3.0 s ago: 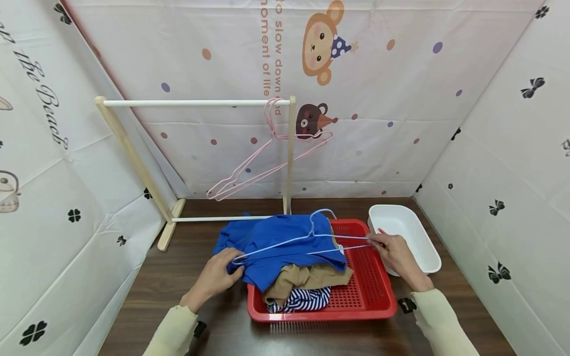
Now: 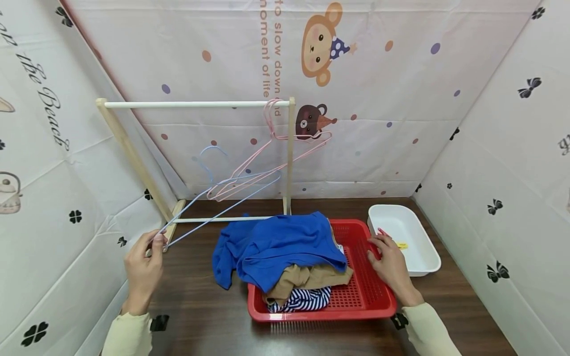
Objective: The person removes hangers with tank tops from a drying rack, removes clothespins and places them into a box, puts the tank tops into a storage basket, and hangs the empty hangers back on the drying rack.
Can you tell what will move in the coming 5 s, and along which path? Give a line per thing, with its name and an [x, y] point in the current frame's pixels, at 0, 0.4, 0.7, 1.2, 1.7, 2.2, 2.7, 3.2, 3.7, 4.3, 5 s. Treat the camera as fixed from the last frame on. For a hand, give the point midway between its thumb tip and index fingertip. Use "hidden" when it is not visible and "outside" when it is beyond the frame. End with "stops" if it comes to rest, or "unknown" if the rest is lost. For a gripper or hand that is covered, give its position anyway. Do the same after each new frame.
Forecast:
light blue wire hanger: [219, 196] [231, 186] [239, 176] [249, 160] [262, 153] [261, 153] [257, 149] [258, 144] [264, 145] [269, 147] [272, 155]
left hand: [159, 234] [170, 224] [178, 211] [193, 189] [207, 179] [206, 176] [199, 174] [201, 168] [208, 169] [217, 172] [224, 178]

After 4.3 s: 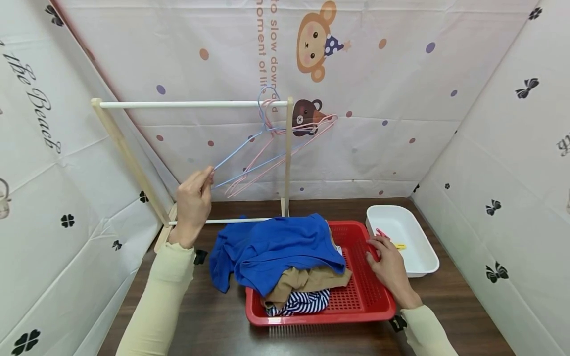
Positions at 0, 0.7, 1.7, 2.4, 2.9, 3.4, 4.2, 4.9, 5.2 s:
light blue wire hanger: [265, 145] [269, 153] [263, 158] stops
blue tank top: [277, 248] [277, 248] [277, 248] [279, 248] [284, 247] [285, 246] [284, 247] [289, 248] [290, 246]
left hand: [213, 170] [221, 176] [237, 218] [253, 260] [269, 251] [261, 244] [244, 247] [276, 237] [293, 256]

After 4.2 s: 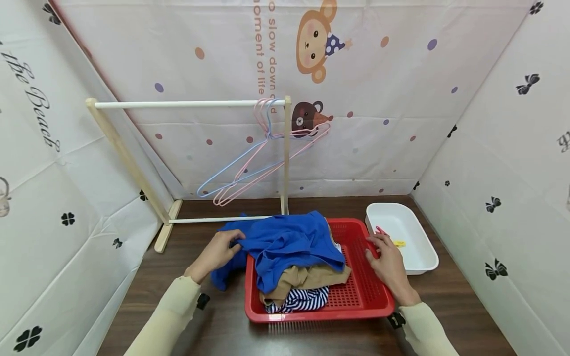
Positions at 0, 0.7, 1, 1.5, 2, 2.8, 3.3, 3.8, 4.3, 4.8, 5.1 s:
blue tank top: [282, 244] [287, 245] [288, 243] [285, 245] [285, 245] [292, 242] [293, 246] [299, 252] [299, 255] [307, 258] [306, 258]
left hand: [243, 245] [274, 234] [291, 253] [258, 234] [254, 245] [277, 231] [310, 281] [287, 254] [272, 262] [287, 285] [287, 282]

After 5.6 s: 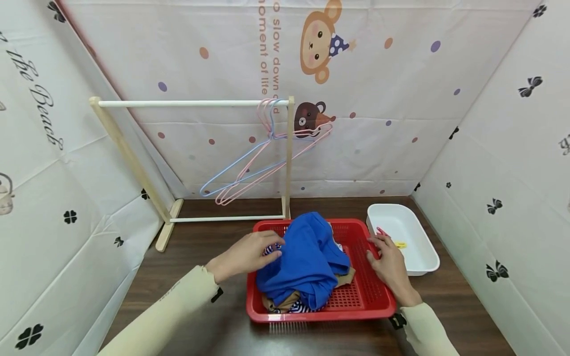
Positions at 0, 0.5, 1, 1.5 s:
left hand: [285, 252] [308, 236] [305, 255] unknown

